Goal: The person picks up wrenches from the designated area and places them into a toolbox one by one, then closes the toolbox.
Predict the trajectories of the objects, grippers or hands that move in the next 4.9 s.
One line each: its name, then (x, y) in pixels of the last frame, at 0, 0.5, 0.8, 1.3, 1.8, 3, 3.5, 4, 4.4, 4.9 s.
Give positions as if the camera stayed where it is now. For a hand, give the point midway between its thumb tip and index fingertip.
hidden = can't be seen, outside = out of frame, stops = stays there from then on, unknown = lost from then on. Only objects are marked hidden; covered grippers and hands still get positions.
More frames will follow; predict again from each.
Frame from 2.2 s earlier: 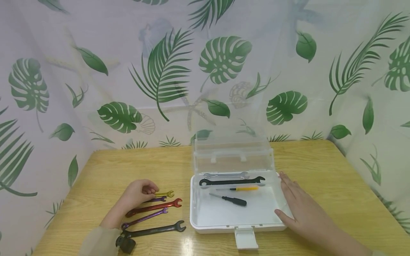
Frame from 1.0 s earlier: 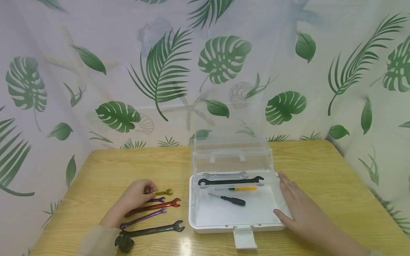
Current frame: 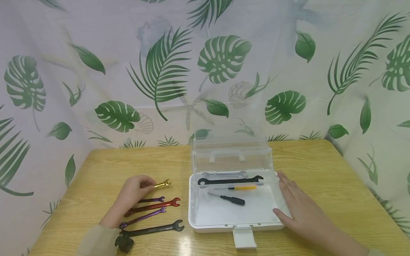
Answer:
gold wrench: (159, 185) (160, 179) (163, 175) (175, 174) (190, 173) (219, 168) (232, 165) (236, 168) (237, 170) (235, 175)
left hand: (165, 182) (167, 177) (170, 174) (180, 172) (194, 171) (220, 165) (231, 163) (235, 165) (235, 168) (233, 171)

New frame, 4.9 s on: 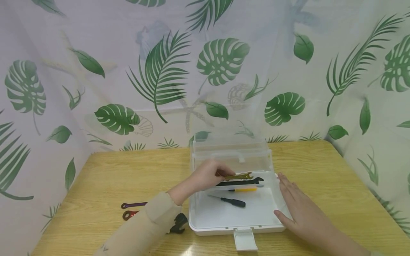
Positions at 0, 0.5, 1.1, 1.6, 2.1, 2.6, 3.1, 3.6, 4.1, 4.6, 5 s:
left hand: (233, 172) (235, 172) (233, 169) (226, 168) (215, 166) (197, 167) (179, 170) (165, 173) (156, 183) (156, 189) (157, 192)

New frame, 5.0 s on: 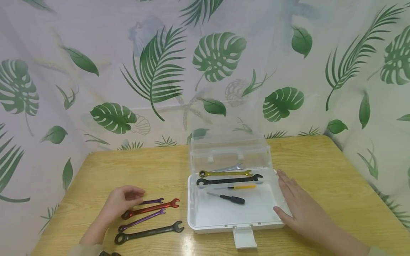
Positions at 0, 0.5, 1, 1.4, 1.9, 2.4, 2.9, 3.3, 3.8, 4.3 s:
small purple wrench: (149, 202) (149, 202) (150, 202) (150, 201) (150, 201) (150, 194) (152, 186) (154, 177) (167, 173) (186, 172)
left hand: (155, 191) (156, 195) (156, 196) (157, 197) (156, 196) (157, 193) (158, 184) (160, 177) (170, 172) (187, 171)

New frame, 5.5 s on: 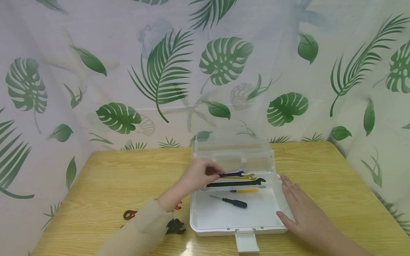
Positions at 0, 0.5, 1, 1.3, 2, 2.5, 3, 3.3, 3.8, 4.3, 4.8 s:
left hand: (227, 171) (232, 173) (235, 172) (233, 170) (225, 169) (212, 168) (196, 170) (188, 175) (182, 182) (175, 189) (170, 194)

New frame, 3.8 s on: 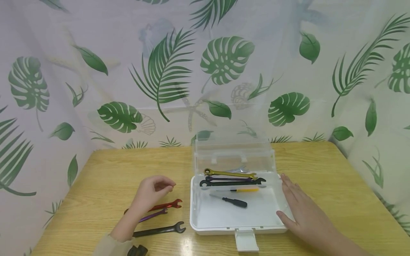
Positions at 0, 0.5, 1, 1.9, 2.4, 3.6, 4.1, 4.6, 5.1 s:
red wrench: (161, 206) (161, 206) (161, 206) (161, 206) (163, 206) (162, 205) (162, 202) (164, 198) (163, 190)
left hand: (182, 181) (175, 188) (170, 193) (170, 200) (170, 201) (170, 201) (170, 198) (172, 195) (171, 188)

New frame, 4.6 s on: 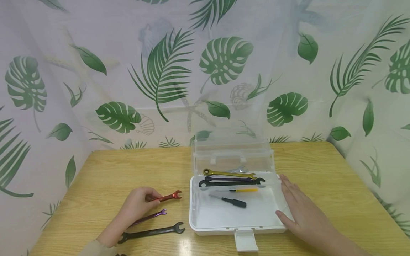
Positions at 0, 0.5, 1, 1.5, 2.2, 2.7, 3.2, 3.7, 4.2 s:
red wrench: (163, 198) (162, 191) (166, 183) (178, 177) (202, 173) (218, 170) (232, 169) (236, 171) (239, 175)
left hand: (171, 195) (170, 188) (173, 181) (183, 176) (206, 172) (219, 168) (230, 166) (236, 168) (236, 171)

